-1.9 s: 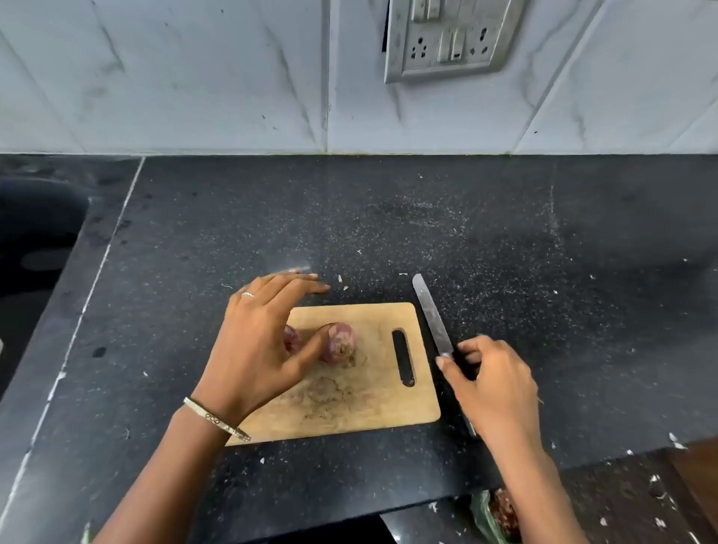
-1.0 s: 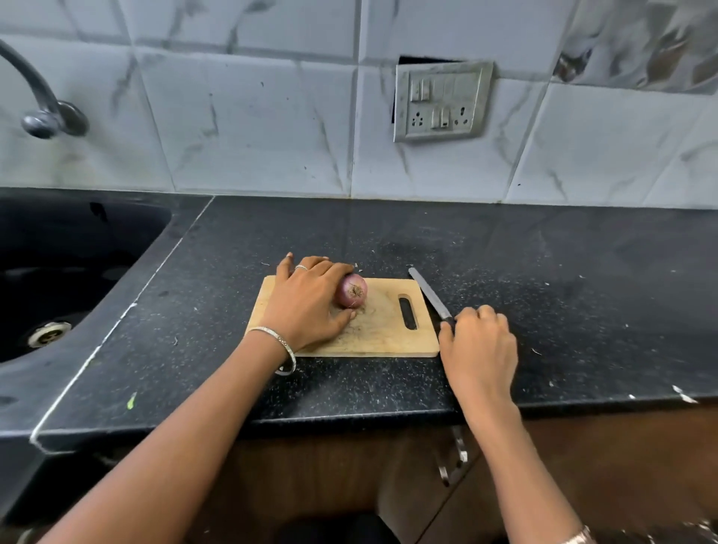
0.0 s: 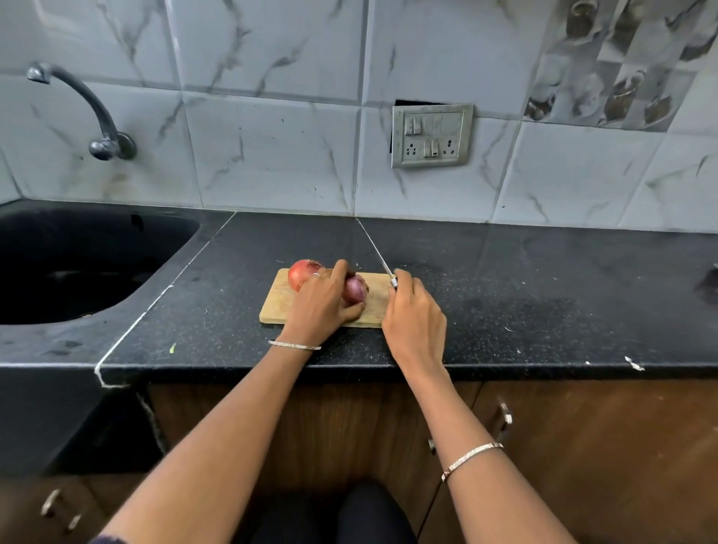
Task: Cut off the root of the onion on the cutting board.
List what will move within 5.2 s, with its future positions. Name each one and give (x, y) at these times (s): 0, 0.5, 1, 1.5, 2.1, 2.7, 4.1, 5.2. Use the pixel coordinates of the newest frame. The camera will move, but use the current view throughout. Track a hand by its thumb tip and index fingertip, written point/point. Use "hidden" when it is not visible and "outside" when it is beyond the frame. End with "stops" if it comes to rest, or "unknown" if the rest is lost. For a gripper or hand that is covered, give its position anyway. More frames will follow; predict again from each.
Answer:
black-handled knife: (390, 274) (378, 289) (378, 291) (375, 289) (372, 286) (371, 287) (369, 282) (403, 270)
left hand: (361, 303)/(346, 278) (363, 294)/(342, 275) (360, 287)/(344, 266) (360, 289)/(350, 265) (359, 291)/(353, 264) (355, 288)/(350, 266) (355, 291)/(354, 266) (363, 293)/(350, 269)
right hand: (393, 292)/(399, 276) (383, 299)/(386, 292) (383, 299)/(384, 293) (379, 295)/(379, 292) (374, 293)/(373, 290) (375, 292)/(373, 292) (371, 286)/(369, 284) (402, 272)/(397, 273)

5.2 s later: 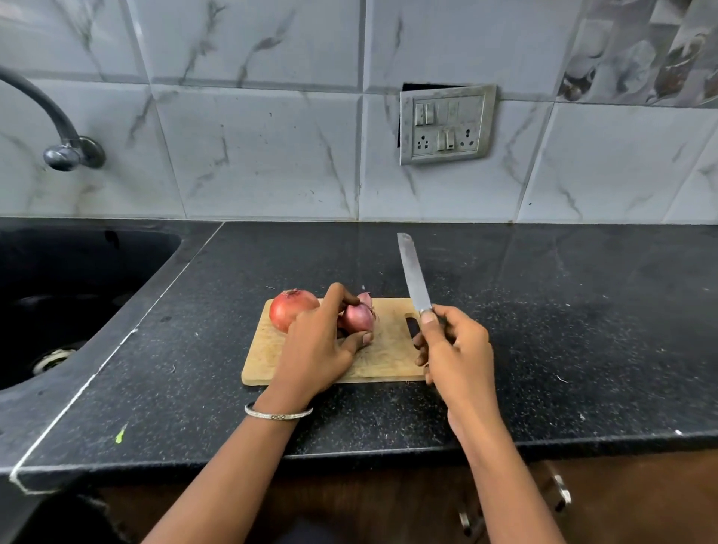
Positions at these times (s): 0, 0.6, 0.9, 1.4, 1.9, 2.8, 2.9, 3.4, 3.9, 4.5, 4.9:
small purple onion: (358, 319) (361, 322) (362, 328) (363, 324) (362, 326) (352, 333) (358, 333) (361, 341) stops
black-handled knife: (423, 307) (400, 297) (412, 307) (409, 303) (411, 316) (422, 353) (432, 348) (400, 366) (390, 372) (387, 368) (383, 361)
left hand: (372, 335)/(354, 305) (370, 344)/(364, 292) (378, 348)/(365, 304) (381, 342)/(361, 302) (375, 344)/(364, 312) (368, 347)/(360, 313) (370, 350)/(360, 312) (375, 364)/(351, 328) (368, 366)/(348, 332) (371, 366)/(355, 330) (368, 361)/(354, 327)
right hand: (422, 311)/(416, 310) (373, 298)/(378, 310) (388, 315)/(396, 315) (380, 314)/(384, 317) (385, 323)/(382, 334) (384, 361)/(417, 373) (397, 334)/(418, 338) (392, 352)/(387, 309) (380, 351)/(373, 317) (379, 347)/(369, 320) (375, 340)/(366, 317)

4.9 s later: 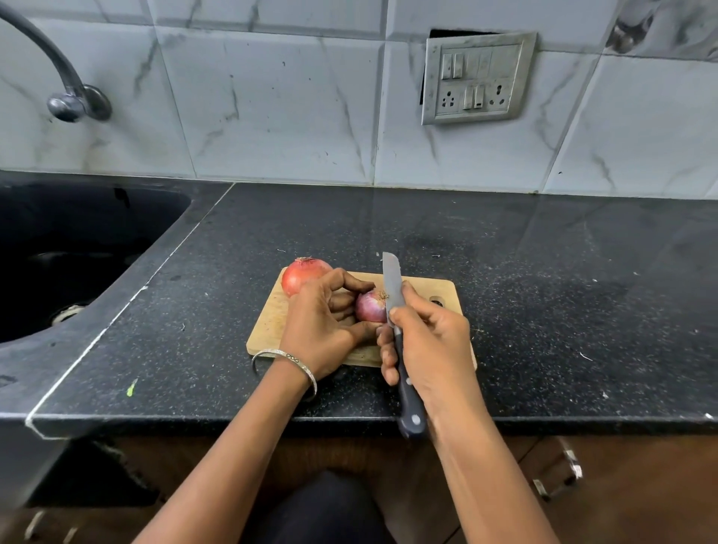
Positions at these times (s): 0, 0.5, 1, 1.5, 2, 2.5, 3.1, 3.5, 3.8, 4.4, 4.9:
black-handled knife: (398, 329) (398, 332) (399, 345) (397, 326) (403, 337) (397, 343) (394, 326) (390, 336) (407, 324) (425, 299) (421, 298)
right hand: (390, 306)/(383, 281) (391, 314)/(387, 280) (392, 322)/(389, 284) (393, 308)/(394, 272) (393, 313)/(389, 284) (386, 318)/(379, 298) (384, 309)/(381, 280) (377, 314)/(365, 297) (401, 309)/(406, 269) (386, 286)/(401, 300) (380, 292)/(384, 289)

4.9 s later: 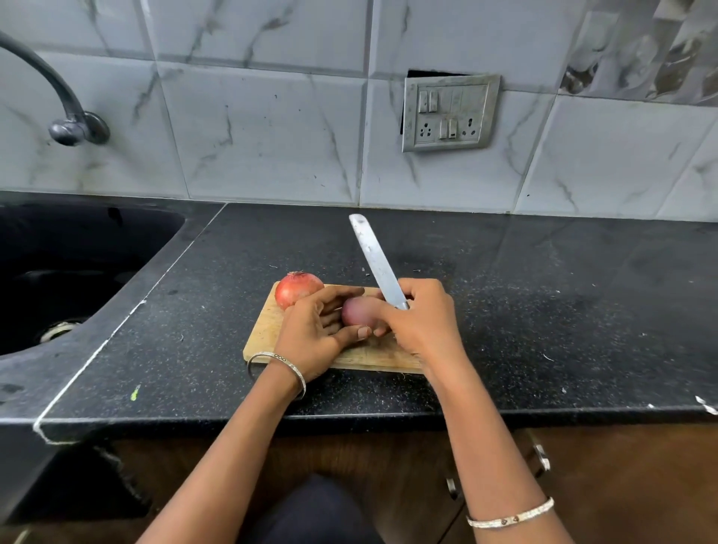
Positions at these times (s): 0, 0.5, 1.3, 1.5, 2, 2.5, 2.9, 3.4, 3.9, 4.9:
black-handled knife: (402, 306) (414, 301) (405, 318) (391, 331) (402, 334) (403, 338) (404, 339) (393, 325) stops
left hand: (366, 336)/(361, 292) (372, 334)/(358, 298) (375, 324)/(366, 286) (370, 330)/(366, 293) (365, 327)/(364, 295) (365, 326)/(370, 290) (366, 328)/(369, 294) stops
right hand: (365, 302)/(369, 299) (385, 287)/(387, 301) (379, 299)/(370, 313) (373, 309)/(367, 318) (391, 333)/(378, 305) (388, 331)/(386, 287) (390, 334)/(385, 294) (385, 320)/(376, 285) (386, 314)/(378, 282) (388, 322)/(380, 290)

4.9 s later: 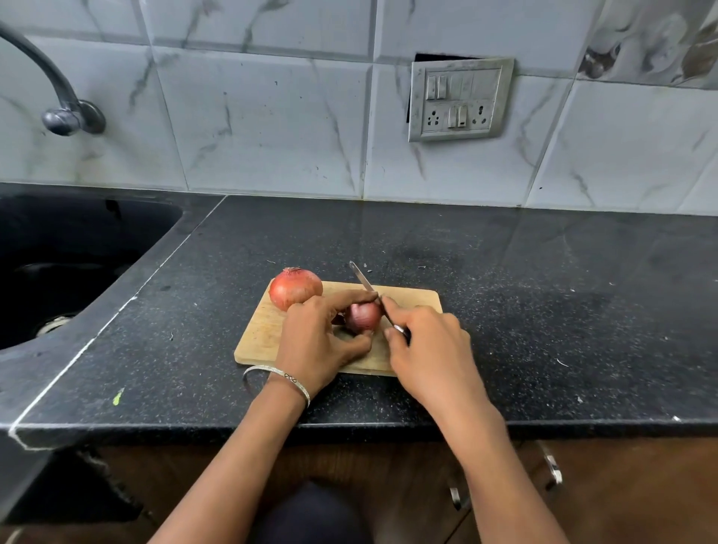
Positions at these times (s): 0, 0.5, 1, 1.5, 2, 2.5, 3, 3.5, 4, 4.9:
small purple onion: (362, 315) (361, 314) (359, 315) (362, 318) (359, 315) (356, 309) (353, 311) (348, 308) (354, 313) (352, 313)
black-handled knife: (393, 323) (412, 336) (403, 299) (407, 299) (427, 298) (408, 304) (399, 301) (409, 297) (401, 339) (393, 339)
left hand: (368, 334)/(375, 295) (369, 332)/(370, 293) (363, 333)/(362, 298) (384, 340)/(358, 296) (370, 330)/(371, 293) (366, 313)/(364, 287) (366, 323)/(356, 292) (362, 311)/(353, 287) (359, 298)/(354, 288) (357, 298)/(354, 290)
right hand: (389, 324)/(381, 289) (402, 332)/(397, 294) (372, 307)/(379, 305) (377, 297)/(382, 309) (401, 293)/(402, 295) (374, 301)/(380, 305) (381, 306)/(381, 318) (375, 304)/(378, 295) (390, 335)/(385, 309) (385, 329)/(380, 290)

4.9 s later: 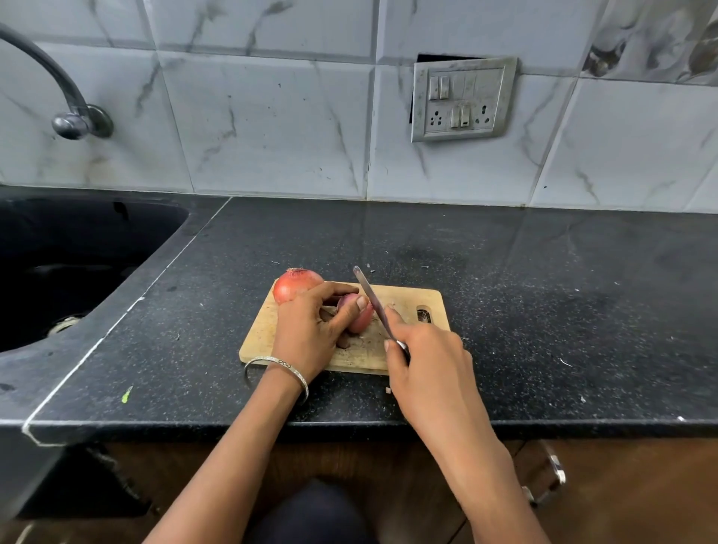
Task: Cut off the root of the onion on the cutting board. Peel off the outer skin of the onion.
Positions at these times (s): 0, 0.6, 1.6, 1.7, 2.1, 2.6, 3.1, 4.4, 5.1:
small purple onion: (355, 313) (357, 314) (344, 299) (335, 293) (324, 287) (358, 309) stops
black-handled knife: (395, 339) (382, 322) (419, 291) (391, 293) (410, 293) (455, 292) (467, 316) (463, 327) (463, 327)
left hand: (359, 298)/(357, 290) (362, 301)/(361, 293) (336, 283)/(350, 276) (326, 280)/(340, 270) (335, 293)/(329, 267) (376, 330)/(359, 289) (373, 331)/(356, 297) (376, 337)/(354, 301) (372, 334)/(356, 295)
right hand: (387, 328)/(382, 290) (391, 327)/(383, 287) (399, 295)/(391, 294) (375, 296)/(367, 298) (397, 285)/(390, 294) (454, 283)/(443, 292) (470, 318)/(468, 305) (383, 310)/(369, 296) (379, 303)/(375, 305)

